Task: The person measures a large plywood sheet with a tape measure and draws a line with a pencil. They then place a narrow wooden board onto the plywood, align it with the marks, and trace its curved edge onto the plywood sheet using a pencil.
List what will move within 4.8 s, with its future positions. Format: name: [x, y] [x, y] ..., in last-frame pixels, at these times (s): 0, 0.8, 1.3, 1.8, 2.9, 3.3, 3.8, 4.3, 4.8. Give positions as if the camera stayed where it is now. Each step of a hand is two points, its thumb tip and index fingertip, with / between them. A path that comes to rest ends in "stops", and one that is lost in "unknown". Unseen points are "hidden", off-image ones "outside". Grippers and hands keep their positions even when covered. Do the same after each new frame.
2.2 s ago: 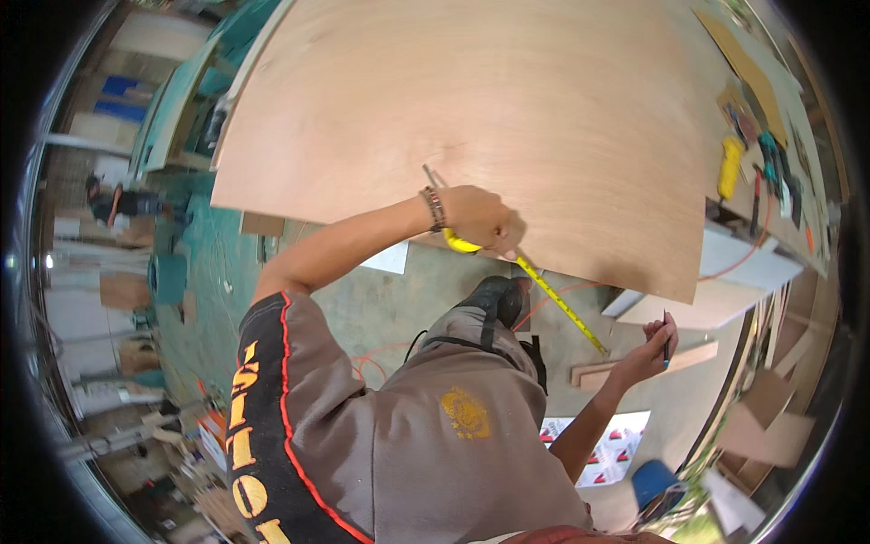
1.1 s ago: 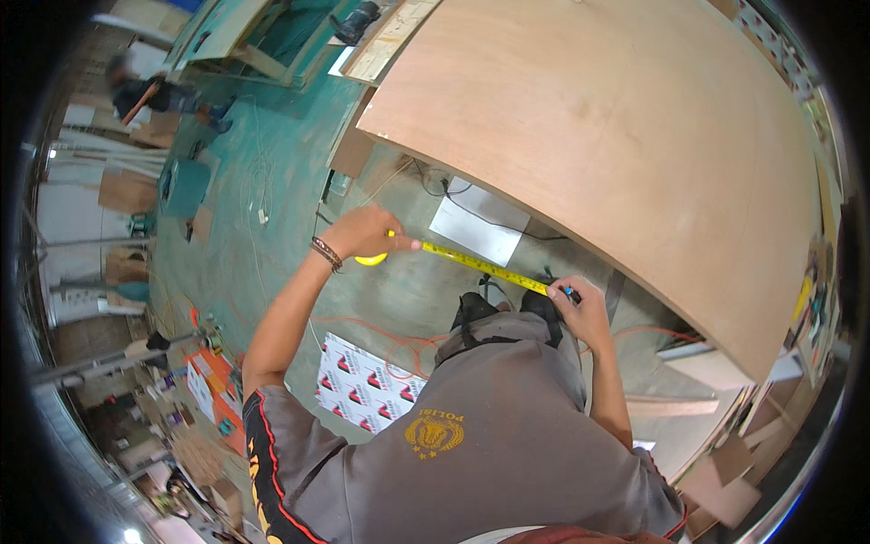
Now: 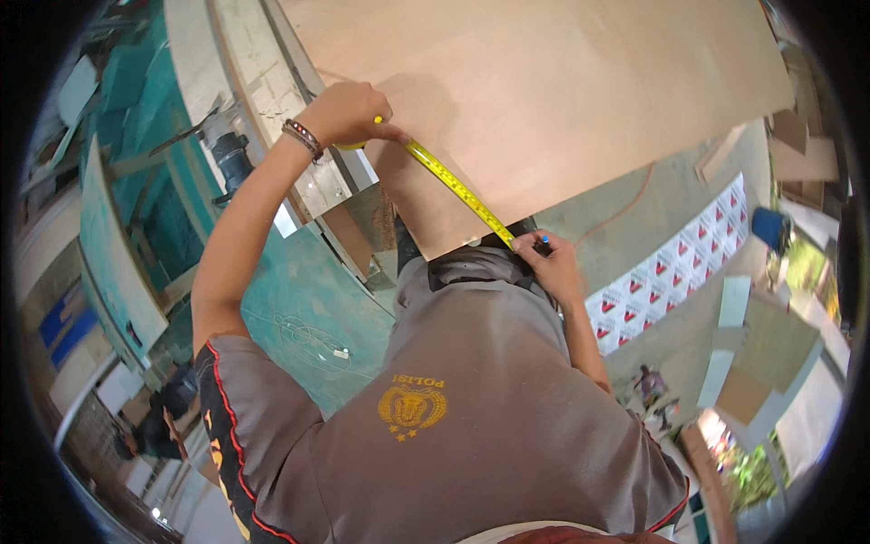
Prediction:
yellow tape measure: [352, 137] [333, 105] [330, 107] [330, 103] [333, 107] stops
black pencil with blue end: [542, 245] [481, 256] [503, 210] [438, 176] [425, 165] [424, 164] [425, 165] [427, 165] [523, 239]
left hand: [400, 140]/[368, 130] [377, 117]/[354, 98] [376, 118]/[356, 96] [380, 118]/[354, 97] [381, 123]/[356, 96] [380, 123]/[355, 96] [380, 122]/[359, 96] [381, 120]/[356, 97] [367, 121]/[347, 105]
right hand: [517, 243]/[521, 244] [460, 241]/[467, 253] [515, 198]/[492, 185] [416, 164]/[419, 163] [408, 148]/[412, 154] [408, 148]/[412, 153] [408, 148]/[413, 153] [407, 148]/[412, 153] [518, 221]/[512, 223]

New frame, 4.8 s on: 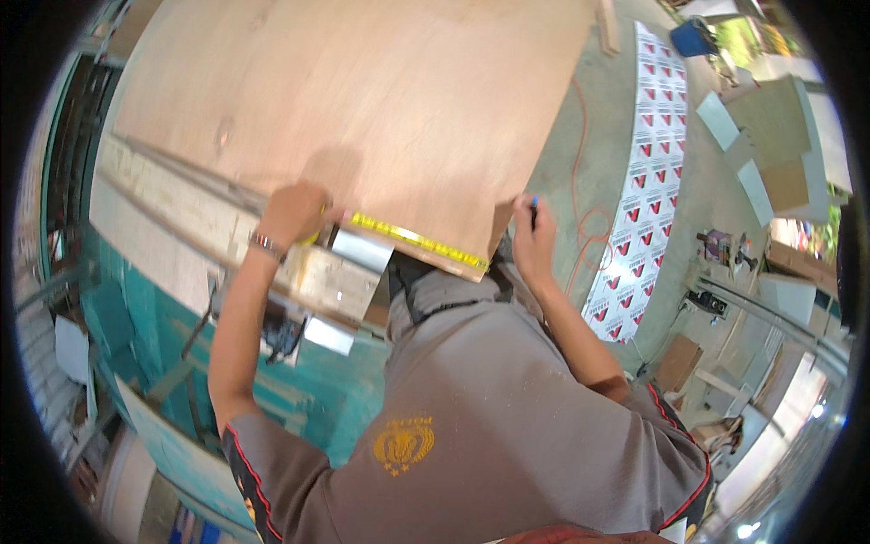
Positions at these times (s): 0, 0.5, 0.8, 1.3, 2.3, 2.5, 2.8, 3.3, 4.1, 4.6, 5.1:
yellow tape measure: [313, 228] [374, 198] [487, 88] outside outside outside outside outside outside outside outside
black pencil with blue end: [533, 212] [557, 199] [591, 138] [614, 61] outside outside outside outside outside outside outside
left hand: [346, 215]/[320, 214] [404, 182]/[377, 201] [474, 93]/[442, 104] [513, 5]/[480, 11] outside outside outside outside outside outside outside
right hand: [517, 202]/[515, 208] [541, 197]/[539, 210] [583, 134]/[580, 148] [603, 57]/[597, 57] outside outside outside outside outside outside outside

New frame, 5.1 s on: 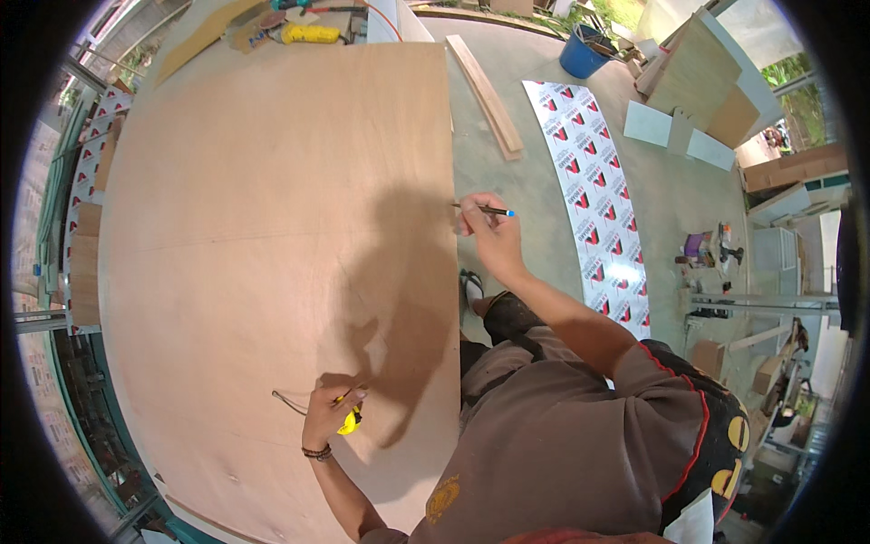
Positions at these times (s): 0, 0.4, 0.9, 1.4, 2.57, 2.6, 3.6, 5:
yellow tape measure: [349, 420] [276, 407] [245, 394] stops
black pencil with blue end: [485, 209] [506, 195] [557, 136] [537, 132] [557, 60] [564, 60] [505, 49] [390, 26]
narrow wooden board: [487, 95] [487, 95] [487, 95] [487, 95] [516, 32] [519, 28] [475, 183] [372, 116]
left hand: [361, 392]/[357, 397] [252, 385]/[241, 382] [358, 187]/[333, 177] [354, 89]/[335, 100] [384, 82]/[357, 91] [385, 79]/[358, 89] [447, 315]/[421, 303] [394, 291]/[436, 299]
right hand: [464, 204]/[461, 206] [489, 188]/[484, 192] [551, 127]/[543, 134] [523, 131]/[534, 133] [549, 64]/[559, 63] [554, 64]/[564, 62] [531, 79]/[508, 50] [384, 46]/[390, 33]

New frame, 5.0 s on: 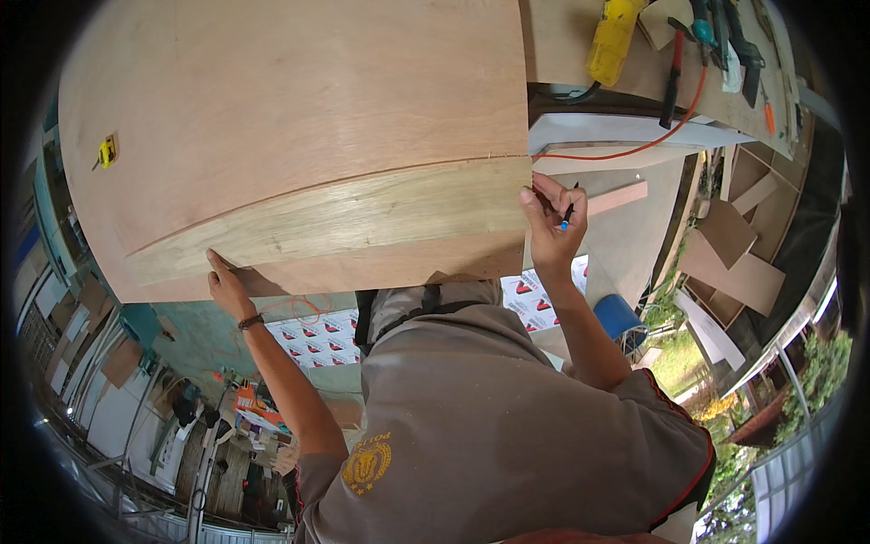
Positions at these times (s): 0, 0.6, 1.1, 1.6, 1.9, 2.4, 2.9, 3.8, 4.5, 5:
black pencil with blue end: [570, 208] [568, 219] [591, 232] [573, 235] [573, 220] [568, 203] [551, 204] [566, 199] [566, 204] [573, 200]
narrow wooden board: [340, 218] [358, 216] [362, 256] [360, 262] [359, 235] [363, 218] [349, 229] [305, 224] [307, 224] [350, 218]
left hand: [210, 252]/[229, 276] [199, 217]/[186, 272] [181, 284]/[188, 276] [207, 292]/[238, 305] [193, 262]/[211, 276] [198, 237]/[186, 275] [193, 254]/[203, 239] [199, 218]/[185, 270] [199, 220]/[187, 265] [194, 225]/[184, 259]
right hand: [526, 194]/[557, 204] [528, 202]/[557, 216] [526, 229]/[571, 233] [533, 229]/[561, 235] [532, 204]/[562, 215] [525, 187]/[555, 202] [525, 188]/[555, 198] [542, 174]/[566, 195] [540, 179]/[565, 198] [531, 189]/[561, 199]

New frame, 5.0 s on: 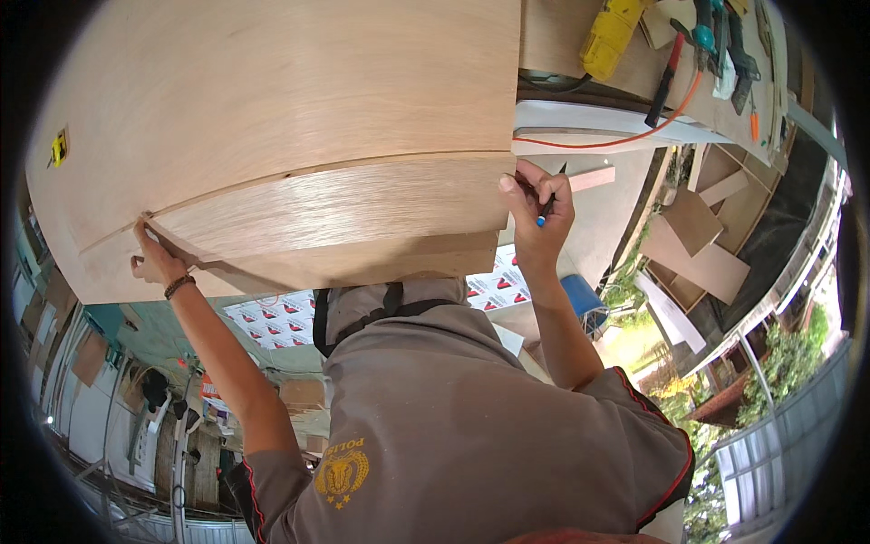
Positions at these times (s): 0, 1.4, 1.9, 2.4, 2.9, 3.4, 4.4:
black pencil with blue end: [551, 197] [302, 36] [83, 237] [75, 243] [170, 188] [527, 130] [293, 213]
narrow wooden board: [306, 211] [233, 203] [160, 238] [150, 239] [219, 209] [288, 186] [155, 252]
left hand: [145, 218]/[137, 254] [138, 214]/[135, 244] [142, 233]/[133, 245] [143, 221]/[133, 230] [140, 209]/[131, 239] [138, 204]/[126, 238] [99, 239]/[96, 266]
right hand: [506, 182]/[538, 195] [285, 51]/[277, 37] [83, 246]/[84, 241] [76, 252]/[78, 244] [172, 201]/[174, 194] [524, 140]/[514, 133] [268, 213]/[286, 186]

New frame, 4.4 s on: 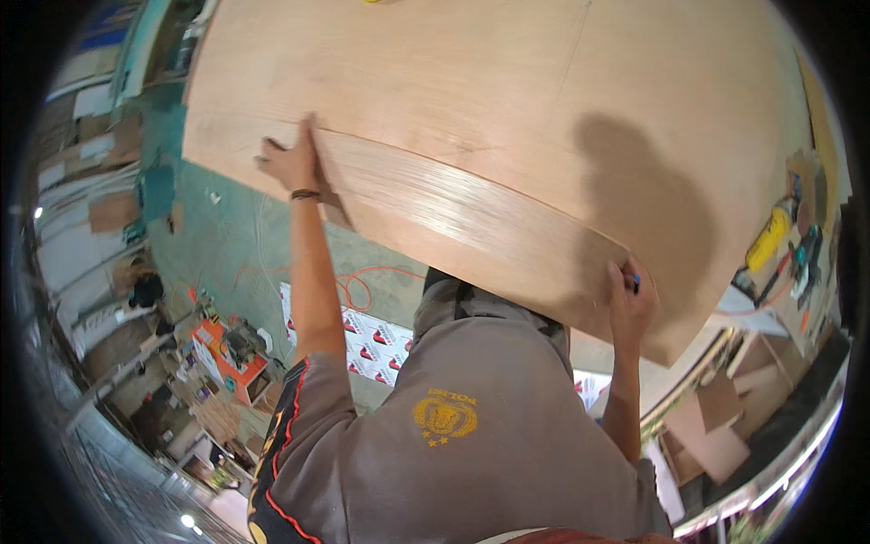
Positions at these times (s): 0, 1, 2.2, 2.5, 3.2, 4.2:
black pencil with blue end: [632, 280] [500, 206] [501, 213] [503, 217] [498, 223] [496, 227]
narrow wooden board: [428, 201] [323, 160] [314, 154] [308, 155] [304, 153] [318, 167]
left hand: [307, 120]/[263, 143] [229, 102]/[201, 127] [229, 101]/[195, 128] [229, 103]/[195, 131] [226, 105]/[194, 130] [221, 114]/[199, 130]
right hand: [614, 267]/[627, 257] [465, 186]/[487, 174] [473, 195]/[493, 181] [476, 200]/[494, 185] [476, 209]/[495, 193] [477, 216]/[493, 196]

